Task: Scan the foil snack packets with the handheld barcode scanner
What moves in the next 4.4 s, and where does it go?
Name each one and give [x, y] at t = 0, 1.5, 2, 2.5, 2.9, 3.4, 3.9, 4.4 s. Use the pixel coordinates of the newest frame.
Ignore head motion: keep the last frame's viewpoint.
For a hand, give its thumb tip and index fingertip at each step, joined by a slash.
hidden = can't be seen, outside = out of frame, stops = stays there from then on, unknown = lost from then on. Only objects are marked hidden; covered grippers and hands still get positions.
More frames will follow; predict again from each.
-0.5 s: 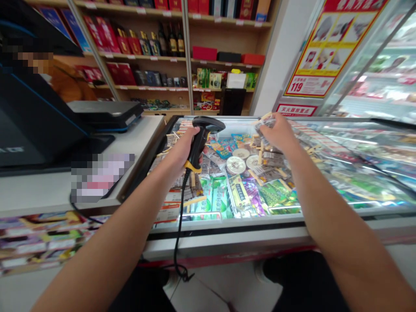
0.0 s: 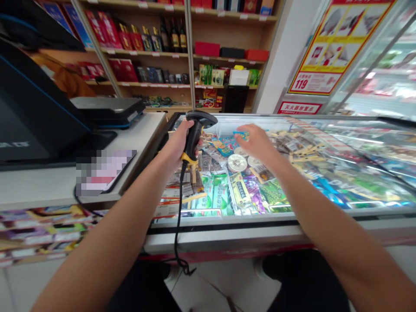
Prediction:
black and yellow barcode scanner: [195, 133] [217, 152] [214, 146] [198, 132] [192, 126] [209, 144] [215, 148] [211, 143]
brown and gold foil snack packet: hidden [248, 136] [267, 147] hidden hidden hidden hidden hidden
brown and gold foil snack packet: hidden hidden hidden hidden [207, 161] [233, 144] [248, 131] [292, 135]
left hand: [193, 120]/[204, 131] [223, 142]/[224, 159] [218, 136]/[217, 153] [198, 116]/[207, 131] [187, 112]/[201, 124] [211, 130]/[218, 144] [216, 136]/[222, 150] [214, 130]/[218, 144]
right hand: [235, 138]/[236, 134] [248, 127]/[248, 124] [265, 135]/[266, 140] [209, 158]/[206, 154] [205, 167]/[209, 158] [231, 138]/[235, 136] [243, 128]/[248, 125] [295, 128]/[303, 123]

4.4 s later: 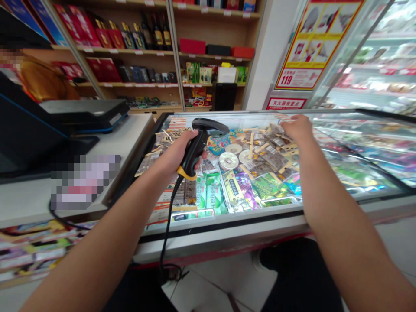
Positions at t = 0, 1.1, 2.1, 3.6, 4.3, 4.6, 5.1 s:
black and yellow barcode scanner: [198, 144] [179, 133] [191, 140] [188, 139] [191, 146] [184, 139] [133, 115]
brown and gold foil snack packet: hidden [195, 165] [222, 143] hidden hidden hidden hidden
brown and gold foil snack packet: [185, 192] [185, 192] [185, 192] [185, 192] [221, 153] [226, 150] hidden
left hand: [200, 130]/[205, 144] [174, 114]/[190, 128] [191, 129]/[198, 142] [188, 126]/[196, 139] [195, 132]/[200, 146] [185, 124]/[194, 135] [118, 99]/[138, 109]
right hand: [282, 123]/[289, 118] [188, 178]/[194, 159] [218, 154]/[223, 136] [199, 189]/[196, 174] [219, 149]/[219, 140] [228, 141]/[225, 138] [194, 137]/[200, 132]

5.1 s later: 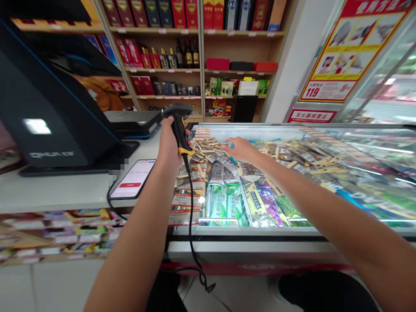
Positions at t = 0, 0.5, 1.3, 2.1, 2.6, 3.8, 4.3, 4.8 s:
black and yellow barcode scanner: [179, 127] [172, 131] [189, 135] [212, 145] [228, 155] [223, 150] [222, 149] hidden
left hand: [170, 114]/[183, 122] [164, 121]/[175, 126] [183, 123]/[193, 132] [210, 133]/[220, 141] [229, 141]/[236, 152] [221, 137]/[235, 145] [219, 139]/[231, 148] unknown
right hand: [222, 147]/[226, 142] [185, 152]/[192, 147] [213, 158]/[211, 150] unknown

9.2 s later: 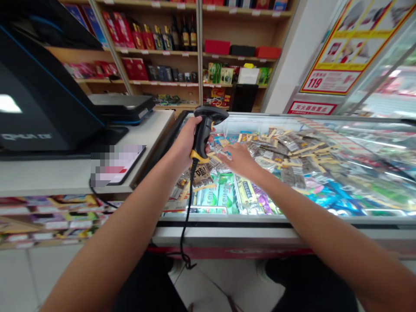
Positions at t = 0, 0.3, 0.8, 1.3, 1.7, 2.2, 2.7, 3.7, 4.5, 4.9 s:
black and yellow barcode scanner: [203, 130] [206, 133] [214, 142] [219, 148] [216, 145] [210, 136] [210, 135] [226, 151] [195, 125] [190, 124]
brown and gold foil snack packet: [217, 159] [219, 159] [236, 144] [249, 138] [250, 141] hidden hidden hidden hidden hidden
brown and gold foil snack packet: [202, 175] [202, 175] [202, 175] [202, 175] [202, 175] [202, 175] [230, 159] [270, 139] [277, 140] [280, 141]
left hand: [202, 114]/[216, 127] [205, 115]/[218, 129] [217, 129]/[224, 142] [223, 137]/[227, 153] [221, 132]/[226, 145] [212, 123]/[222, 134] [212, 120]/[222, 132] [231, 139]/[243, 154] [192, 112]/[202, 123] [186, 114]/[196, 123]
right hand: [219, 154]/[221, 151] [211, 167]/[217, 159] [241, 139]/[244, 133] [249, 134]/[253, 129] [251, 133]/[254, 127] [239, 144]/[239, 138] [225, 157]/[226, 149] [275, 114]/[263, 118] [236, 139]/[237, 128] [198, 154]/[200, 143]

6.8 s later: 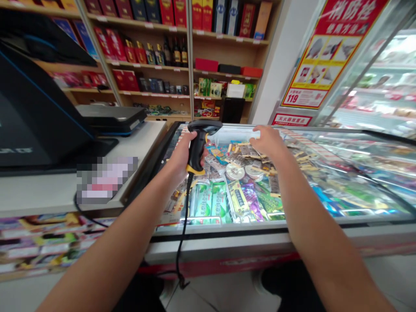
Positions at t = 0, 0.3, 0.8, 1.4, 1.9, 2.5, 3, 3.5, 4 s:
black and yellow barcode scanner: [198, 145] [185, 134] [188, 137] [202, 149] [203, 150] [212, 157] [208, 152] [198, 143] [168, 127]
brown and gold foil snack packet: hidden [199, 169] [206, 157] [228, 139] [230, 143] [234, 142] [240, 136] [260, 190] [260, 190]
brown and gold foil snack packet: hidden hidden hidden hidden hidden hidden hidden [188, 200] [177, 193]
left hand: [197, 131]/[209, 142] [182, 118]/[196, 131] [185, 123]/[197, 135] [203, 139]/[210, 151] [207, 141]/[211, 152] [217, 147]/[219, 161] [213, 144]/[215, 159] [198, 132]/[205, 141] [162, 115]/[180, 123]
right hand: [250, 140]/[251, 131] [190, 175]/[194, 166] [202, 165]/[205, 160] [224, 140]/[226, 137] [229, 134]/[227, 137] [232, 134]/[231, 136] [247, 130]/[246, 126] [233, 142]/[231, 145] [176, 208]/[170, 180]

